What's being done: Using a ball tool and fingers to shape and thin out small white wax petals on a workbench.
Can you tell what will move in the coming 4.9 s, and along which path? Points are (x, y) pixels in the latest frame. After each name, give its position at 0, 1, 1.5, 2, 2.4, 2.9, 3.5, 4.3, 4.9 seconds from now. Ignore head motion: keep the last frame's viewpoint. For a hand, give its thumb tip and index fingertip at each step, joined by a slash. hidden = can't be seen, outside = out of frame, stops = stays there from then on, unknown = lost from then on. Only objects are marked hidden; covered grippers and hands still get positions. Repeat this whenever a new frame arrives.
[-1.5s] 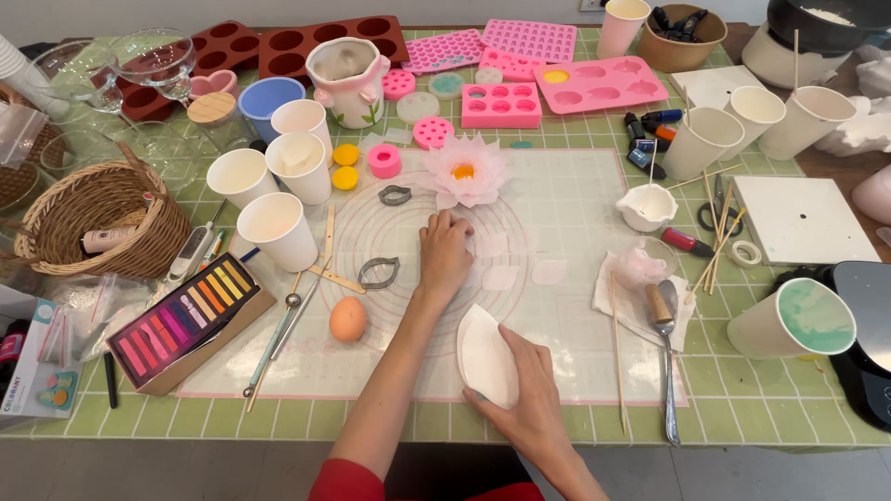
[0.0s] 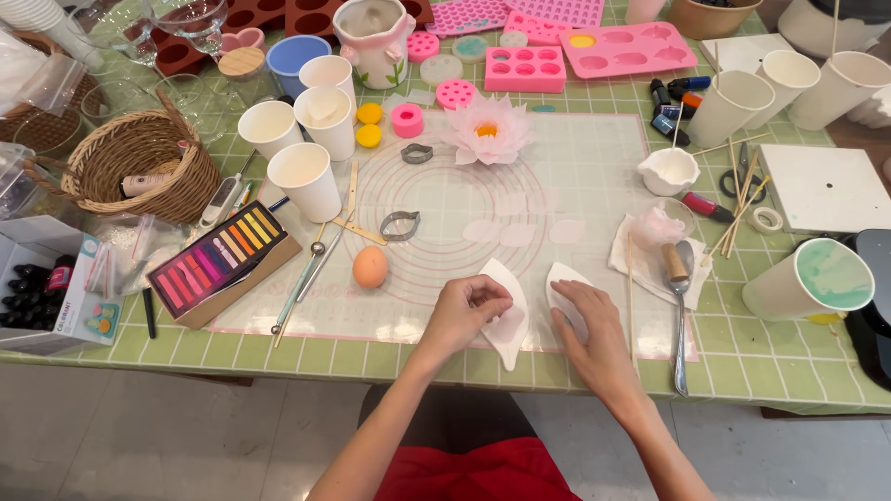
white leaf-shaped silicone veiner half (cover piece): (569, 299) (579, 309) (579, 309) (579, 309) (579, 309) (579, 309) (579, 309) (560, 290) (503, 303)
thin pale pink wax petal: (498, 309) (501, 321) (490, 295) (490, 291) (492, 290) (494, 299) (497, 313) (499, 306) hidden
left hand: (508, 304)/(508, 303) (504, 302)/(501, 303) (506, 299)/(504, 297) (500, 289)/(496, 284) (502, 293)/(494, 290) (498, 293)/(504, 286) (503, 315)/(507, 303) (503, 267)/(500, 252) (488, 287)/(472, 257)
right hand: (556, 315)/(556, 284) (520, 342)/(524, 313) (510, 370)/(503, 339) (513, 368)/(504, 342) (513, 369)/(507, 343) (526, 361)/(513, 334) (527, 366)/(514, 337) (570, 305)/(594, 272) (527, 330)/(531, 294)

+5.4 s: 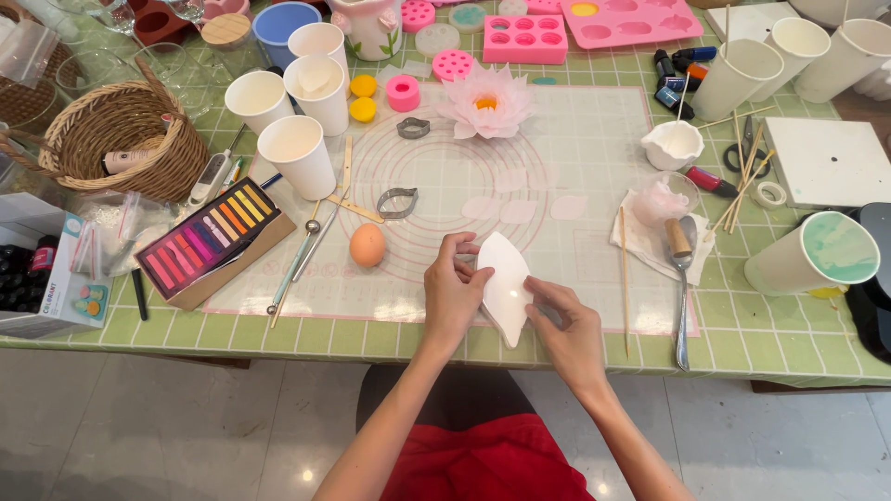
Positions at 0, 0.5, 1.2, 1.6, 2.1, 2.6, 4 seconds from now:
left hand: (491, 272)/(474, 237) (484, 278)/(472, 247) (500, 349)/(500, 341) (509, 348)/(508, 331) (497, 338)/(506, 332) (509, 352)/(507, 326) (503, 330)/(498, 295)
right hand: (528, 312)/(530, 278) (526, 316)/(526, 288) (542, 338)/(516, 302) (527, 348)/(514, 323) (522, 347)/(517, 324) (527, 337)/(513, 317) (527, 313)/(514, 295)

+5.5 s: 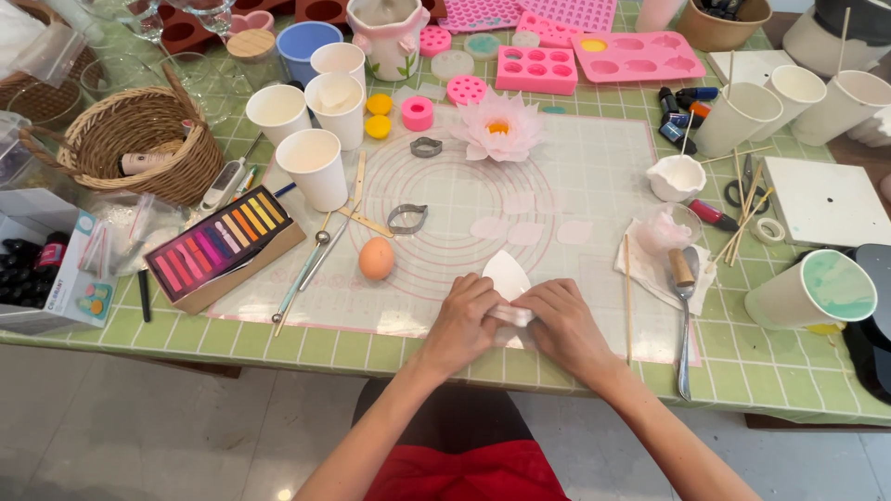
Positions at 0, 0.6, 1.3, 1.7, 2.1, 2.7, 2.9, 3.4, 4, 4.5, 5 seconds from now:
white leaf-shaped silicone veiner half (base piece): (511, 317) (508, 319) (510, 318) (510, 318) (513, 311) (512, 309) (515, 311) (518, 312) (506, 338) stops
left hand: (495, 319)/(500, 310) (492, 312)/(499, 306) (491, 313)/(500, 302) (485, 313)/(498, 298) (489, 309)/(502, 297) (492, 306)/(498, 295) (486, 306)/(499, 292) (496, 309)/(506, 295) (515, 295)/(510, 297) (505, 270)/(503, 285) (524, 309)/(515, 309)
right hand: (539, 322)/(519, 304) (527, 323)/(514, 294) (529, 324)/(511, 297) (522, 321)/(510, 299) (518, 315)/(509, 290) (521, 309)/(504, 293) (530, 306)/(508, 290) (526, 310)/(512, 298) (528, 337)/(513, 289) (535, 313)/(511, 315) (529, 322)/(511, 318)

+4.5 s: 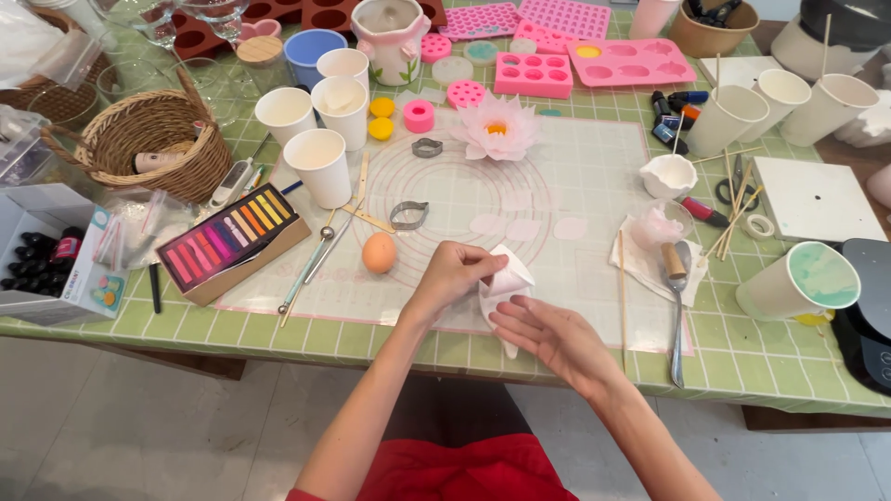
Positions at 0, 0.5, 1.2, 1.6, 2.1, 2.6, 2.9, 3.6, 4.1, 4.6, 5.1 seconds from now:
white leaf-shaped silicone veiner half (cover piece): (508, 274) (511, 275) (516, 276) (513, 261) (499, 291) stops
thin pale pink wax petal: hidden hidden hidden (510, 287) (590, 296) (573, 335) (556, 329) (537, 311) (541, 312) stops
ball tool with mint handle and steel ends: (303, 271) (303, 271) (303, 271) (303, 271) (303, 271) (303, 271) (303, 271) (305, 271) (498, 328) (500, 310) (497, 321)
left hand: (503, 260)/(502, 275) (522, 297)/(514, 298) (531, 299)/(522, 299) (516, 249)/(510, 249) (540, 293)/(548, 294) (566, 316)/(570, 309) (553, 313)/(550, 300) (301, 281)/(294, 277) (500, 333)/(488, 331) (507, 311)/(485, 321) (501, 328)/(485, 325)
right hand: (533, 300)/(509, 304) (527, 310)/(510, 308) (530, 315)/(514, 306) (532, 311)/(521, 300) (608, 323)/(592, 299) (641, 289)/(576, 267) (608, 284)/(538, 250) (576, 273)/(517, 253) (581, 274)/(522, 256) (586, 280)/(529, 266) (599, 282)/(533, 265)

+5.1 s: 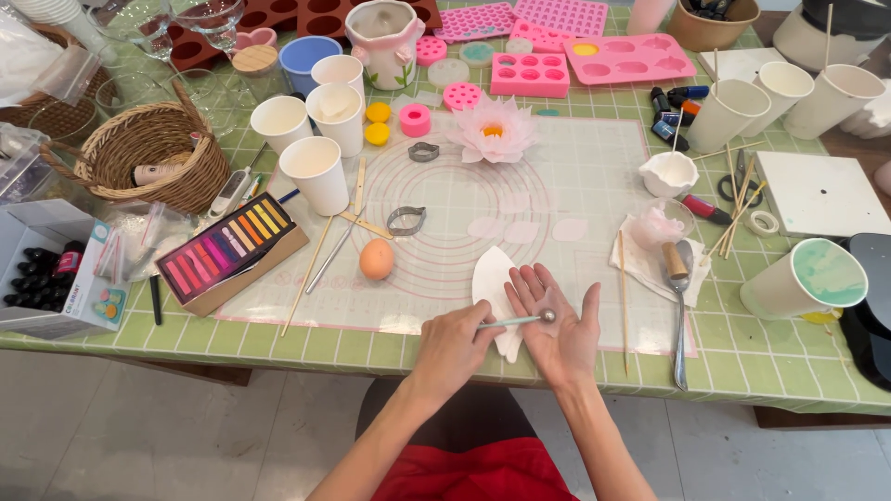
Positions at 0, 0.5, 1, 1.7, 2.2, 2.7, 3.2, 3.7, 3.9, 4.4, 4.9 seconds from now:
thin pale pink wax petal: (547, 312) (544, 312) (543, 312) (545, 306) (547, 306) (547, 308) (547, 310) (544, 311) (544, 312) (530, 327) (529, 302)
ball tool with mint handle and steel ends: (498, 323) (498, 307) (488, 317) (494, 332) (504, 330) (503, 313) (510, 330) (499, 320) (503, 317) (510, 303) (505, 284)
left hand: (503, 330)/(486, 327) (500, 310)/(480, 322) (492, 324)/(474, 325) (503, 337)/(484, 337) (509, 336)/(491, 329) (510, 319)/(487, 326) (514, 335)/(500, 341) (504, 325)/(495, 326) (506, 321)/(494, 324) (517, 306)/(517, 297) (512, 290)/(507, 289)
right hand: (602, 281)/(535, 265) (597, 281)/(532, 271) (592, 279)/(526, 267) (592, 279)/(530, 267) (601, 281)/(529, 266) (604, 282)/(530, 269) (610, 283)/(533, 266) (603, 280)/(528, 264) (588, 280)/(527, 267) (573, 283)/(511, 273) (526, 311)/(531, 289)

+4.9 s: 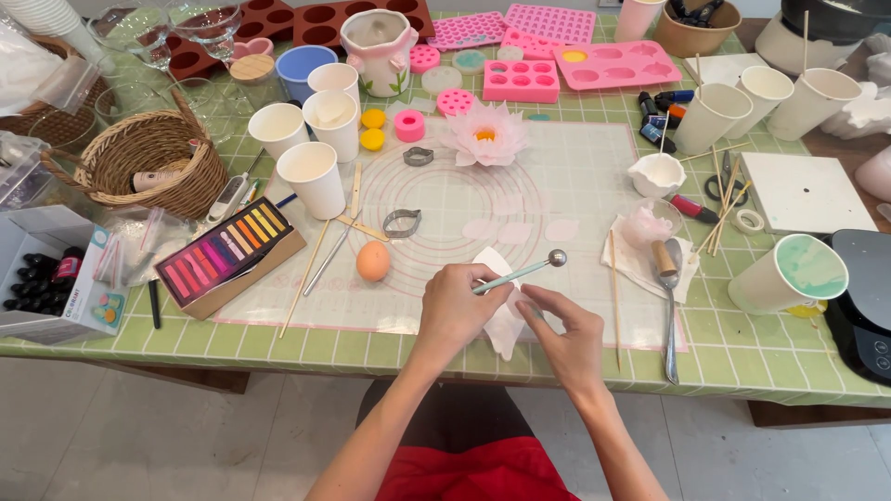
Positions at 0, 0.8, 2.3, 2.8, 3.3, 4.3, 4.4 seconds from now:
thin pale pink wax petal: (525, 299) (527, 309) (543, 317) stops
ball tool with mint handle and steel ends: (501, 280) (507, 286) (499, 308) (497, 315) (496, 330) (487, 313) (486, 308)
left hand: (508, 287)/(503, 286) (514, 295)/(513, 295) (504, 315)/(496, 313) (502, 317)/(490, 319) (499, 331)/(488, 334) (494, 316)/(470, 318) (493, 311)/(469, 316)
right hand: (522, 308)/(527, 287) (531, 304)/(530, 282) (600, 277)/(533, 257) (607, 276)/(525, 262) (612, 279)/(533, 259) (597, 273)/(526, 263) (594, 271)/(524, 263)

